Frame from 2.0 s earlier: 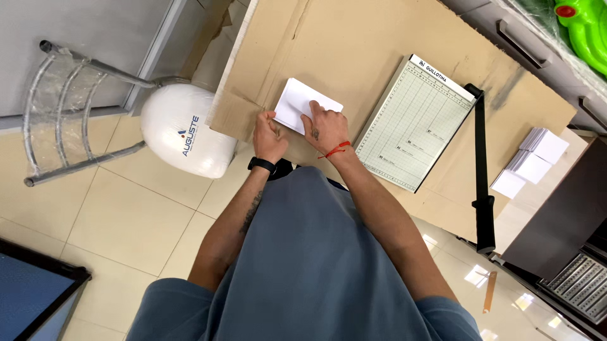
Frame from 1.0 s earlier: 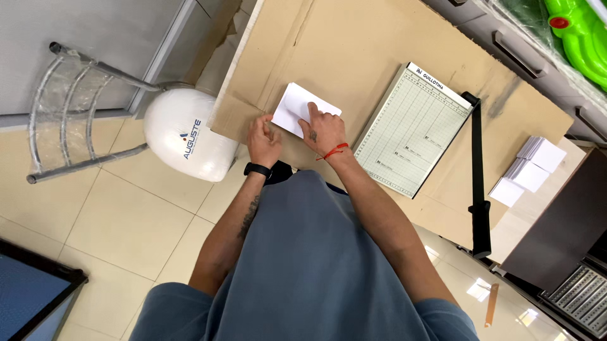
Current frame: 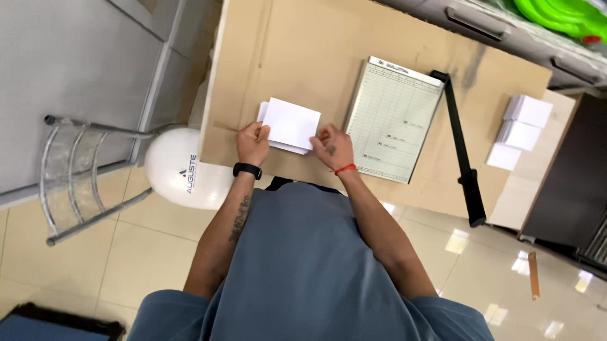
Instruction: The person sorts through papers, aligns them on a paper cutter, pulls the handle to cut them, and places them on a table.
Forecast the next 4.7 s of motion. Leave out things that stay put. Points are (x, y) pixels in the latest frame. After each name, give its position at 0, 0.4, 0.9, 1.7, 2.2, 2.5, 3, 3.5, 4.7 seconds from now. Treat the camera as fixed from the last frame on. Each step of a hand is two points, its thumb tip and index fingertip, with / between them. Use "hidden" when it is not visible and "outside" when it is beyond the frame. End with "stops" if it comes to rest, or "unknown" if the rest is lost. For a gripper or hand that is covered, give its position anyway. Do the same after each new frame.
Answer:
white paper sheets: (291, 123) (341, 132) (422, 156) (456, 119) stops
black paper cutter blade arm: (463, 153) (463, 153) (463, 153) (463, 153) (463, 153) (463, 153) (492, 150) (470, 154) (488, 152)
left hand: (265, 126)/(268, 126) (315, 133)/(318, 132) (389, 166)/(387, 155) (445, 125)/(449, 115) (447, 128)/(451, 116) stops
right hand: (307, 140)/(315, 133) (356, 152)/(355, 152) (438, 173)/(433, 174) (468, 134)/(466, 135) (468, 135)/(466, 137) (469, 136)/(465, 139) (504, 190)/(469, 198) (455, 209)/(446, 204) (462, 195)/(467, 196)

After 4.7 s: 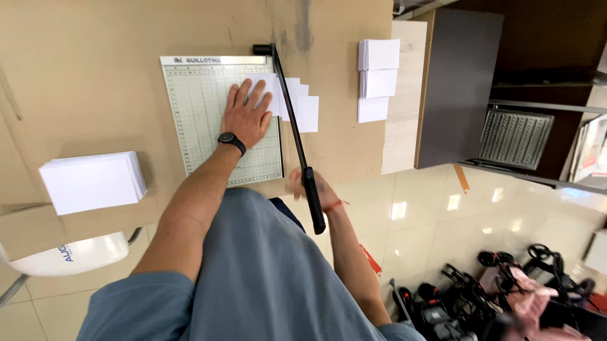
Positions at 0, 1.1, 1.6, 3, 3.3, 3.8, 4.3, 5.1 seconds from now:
white paper sheets: hidden hidden hidden (53, 195) (53, 194) (55, 193) (63, 187) (63, 192)
left hand: (272, 112)/(271, 94) (279, 174)/(273, 154) (264, 182)/(258, 162) (71, 242)/(26, 236) (72, 243)/(24, 236) (76, 239)/(32, 233) (79, 236)/(34, 231) (74, 226)/(31, 215)
right hand: (289, 195)/(294, 194) (310, 146)/(310, 149) (281, 185)/(281, 184) (93, 216)/(66, 200) (80, 210)/(61, 193) (97, 215)/(58, 192) (95, 202)/(64, 178) (80, 201)/(72, 174)

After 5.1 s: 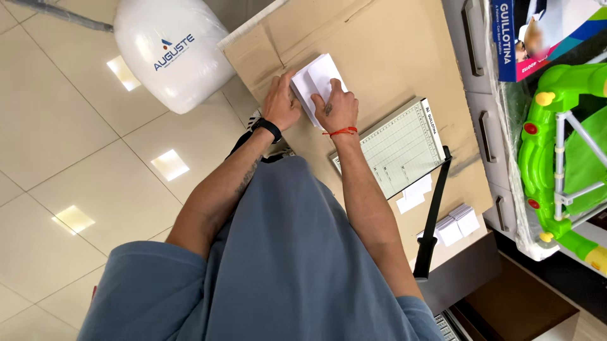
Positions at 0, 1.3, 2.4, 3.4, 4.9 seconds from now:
white paper sheets: (321, 82) (320, 83) (320, 82) (319, 88) (413, 189)
left hand: (293, 100)/(294, 68) (300, 85)/(302, 85) (301, 85)/(304, 87) (302, 78)/(299, 71) (394, 187)/(395, 183)
right hand: (312, 94)/(331, 81) (305, 104)/(329, 83) (308, 106)/(329, 81) (318, 107)/(328, 87) (413, 209)/(410, 209)

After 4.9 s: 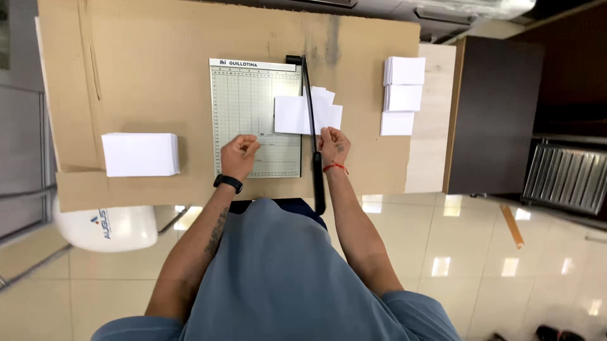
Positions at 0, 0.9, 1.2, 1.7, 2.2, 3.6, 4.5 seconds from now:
white paper sheets: (301, 115) (301, 97) (301, 95) (303, 94) (304, 96) (303, 108) hidden
small white cut paper pieces: (330, 108) (330, 108) (330, 108) (330, 108) (330, 108) (330, 108) (331, 122)
left hand: (258, 143)/(257, 139) (297, 109)/(299, 94) (298, 109)/(301, 93) (298, 109)/(301, 93) (299, 110)/(302, 93) (303, 123)/(306, 107) (333, 139)/(331, 118)
right hand: (323, 127)/(322, 129) (328, 110)/(327, 111) (337, 116)/(332, 120) (305, 177)/(301, 185) (308, 193)/(302, 193) (309, 151)/(311, 153) (337, 150)/(336, 157)

